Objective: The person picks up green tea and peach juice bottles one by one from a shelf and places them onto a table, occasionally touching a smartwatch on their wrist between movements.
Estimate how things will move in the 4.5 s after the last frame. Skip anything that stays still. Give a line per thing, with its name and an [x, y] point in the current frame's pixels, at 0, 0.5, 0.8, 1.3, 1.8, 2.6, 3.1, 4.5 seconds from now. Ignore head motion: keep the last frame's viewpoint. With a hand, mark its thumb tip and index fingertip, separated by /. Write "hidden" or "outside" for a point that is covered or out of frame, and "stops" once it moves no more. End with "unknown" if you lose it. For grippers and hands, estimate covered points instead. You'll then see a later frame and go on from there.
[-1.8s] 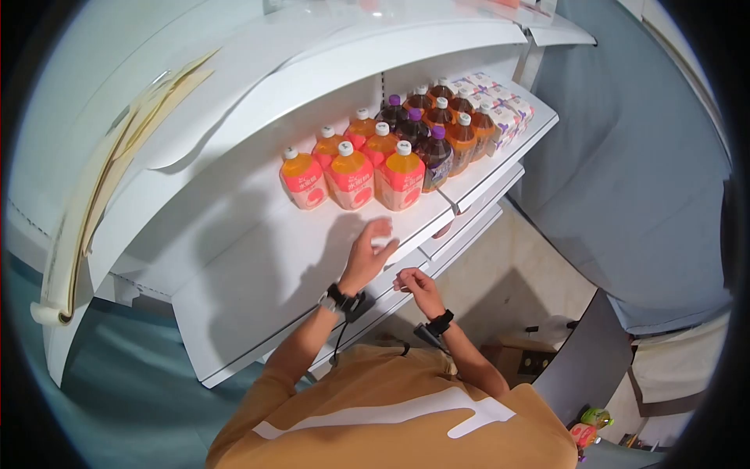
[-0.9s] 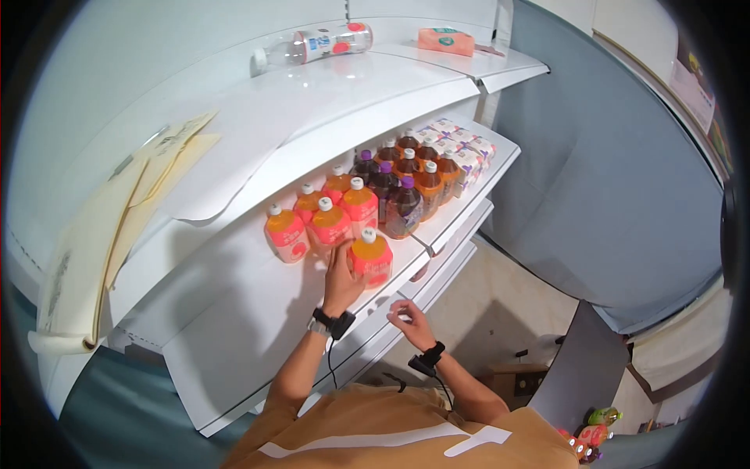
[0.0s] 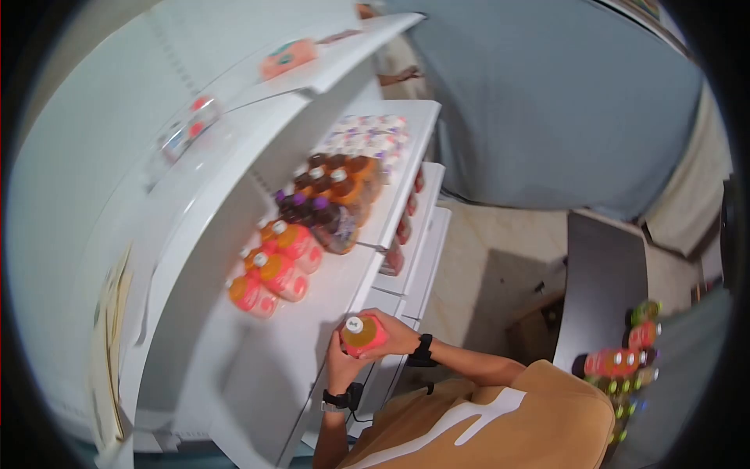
pink-labeled peach juice bottle: [363, 335] [499, 329] [549, 324] [573, 320] [576, 319] [617, 338] [621, 343] [619, 344]
left hand: [376, 350]/[351, 326] [505, 347]/[497, 321] [552, 335]/[556, 310] [574, 324]/[589, 312] [582, 311]/[598, 311] [623, 335]/[636, 328] [626, 341]/[641, 331] [454, 295]/[452, 290]
right hand: [364, 358]/[360, 317] [498, 345]/[509, 317] [546, 332]/[562, 313] [573, 320]/[590, 318] [578, 317]/[595, 320] [604, 327]/[612, 329] [599, 361]/[602, 365] [477, 304]/[476, 301]

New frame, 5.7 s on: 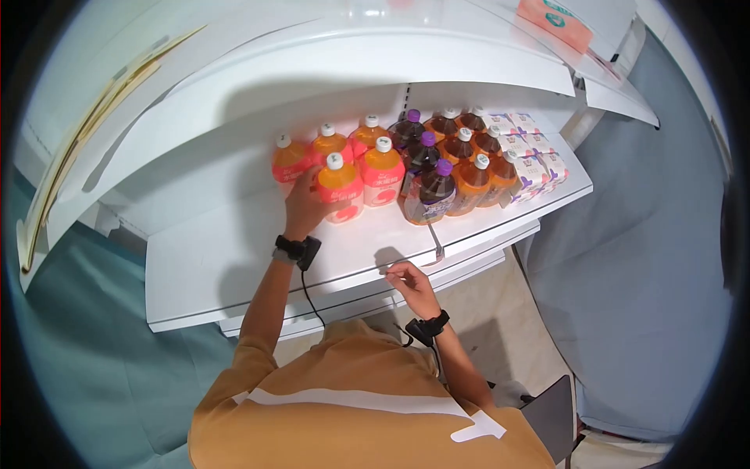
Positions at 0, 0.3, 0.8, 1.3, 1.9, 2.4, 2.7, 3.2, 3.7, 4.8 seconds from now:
pink-labeled peach juice bottle: [339, 189] [353, 231] [359, 238] [398, 279] [500, 377] [496, 436] [479, 455] [473, 451] [475, 456] outside
left hand: [348, 203]/[323, 169] [361, 249]/[340, 204] [368, 260]/[347, 219] [407, 295]/[403, 255] [492, 400]/[515, 378] [487, 443]/[504, 442] [476, 458]/[487, 465] [481, 454]/[488, 464] [491, 465]/[494, 466] [490, 467]/[488, 464]
right hand: [390, 279]/[389, 272] [374, 267]/[392, 235] [347, 263]/[367, 217] [394, 304]/[423, 260] [502, 396]/[518, 385] [497, 447]/[501, 452] [483, 462]/outside [475, 455]/[458, 460] [481, 455]/[477, 451] outside

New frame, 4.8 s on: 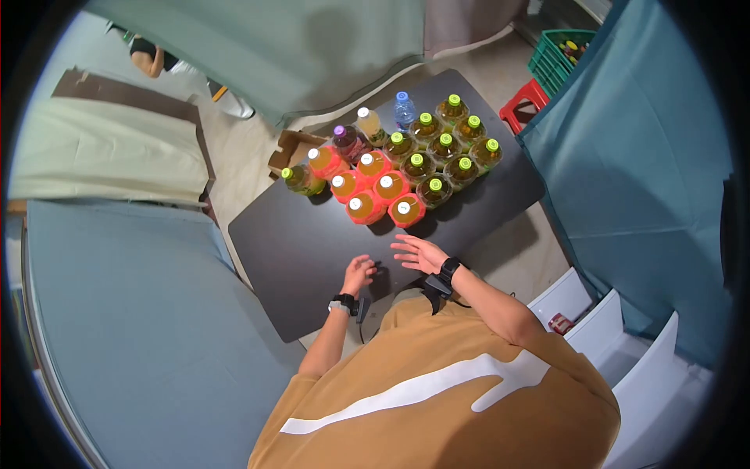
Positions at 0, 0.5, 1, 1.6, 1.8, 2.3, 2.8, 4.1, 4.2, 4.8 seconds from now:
pink-labeled peach juice bottle: outside outside outside outside outside outside outside outside [477, 466] [404, 374]
left hand: [370, 260]/[367, 255] [386, 313]/[386, 307] [412, 422]/[410, 415] outside outside outside outside [502, 462]/outside [489, 457]/outside [425, 374]/[397, 369]
right hand: [405, 237]/[394, 236] [385, 279]/[381, 283] [383, 380]/[386, 380] [489, 462]/[491, 460] [507, 460]/[508, 458] [496, 454]/[498, 452] [519, 464]/[516, 466] outside [493, 468]/outside [428, 380]/[395, 366]

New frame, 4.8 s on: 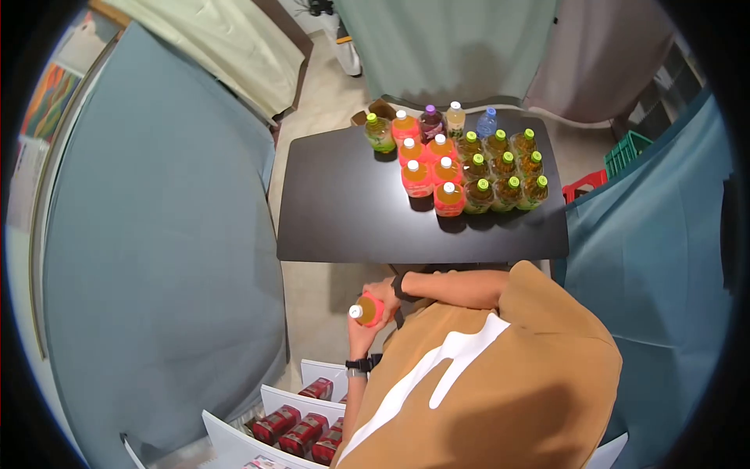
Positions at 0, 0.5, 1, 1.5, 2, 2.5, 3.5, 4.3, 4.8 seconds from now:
pink-labeled peach juice bottle: [368, 310] [410, 240] [414, 234] [410, 200] [423, 191] stops
left hand: [387, 318]/[364, 301] [412, 259]/[402, 232] [414, 245]/[397, 227] [405, 213]/[395, 194] [408, 210]/[396, 196] [376, 284]/[378, 288] [420, 426]/[421, 422] outside outside
right hand: [387, 324]/[364, 297] [417, 259]/[413, 232] [419, 253]/[429, 250] [409, 226]/[419, 226] [414, 232]/[421, 222] [400, 269]/[401, 270] [413, 417]/[414, 418] [431, 456]/[426, 458] [431, 468]/outside

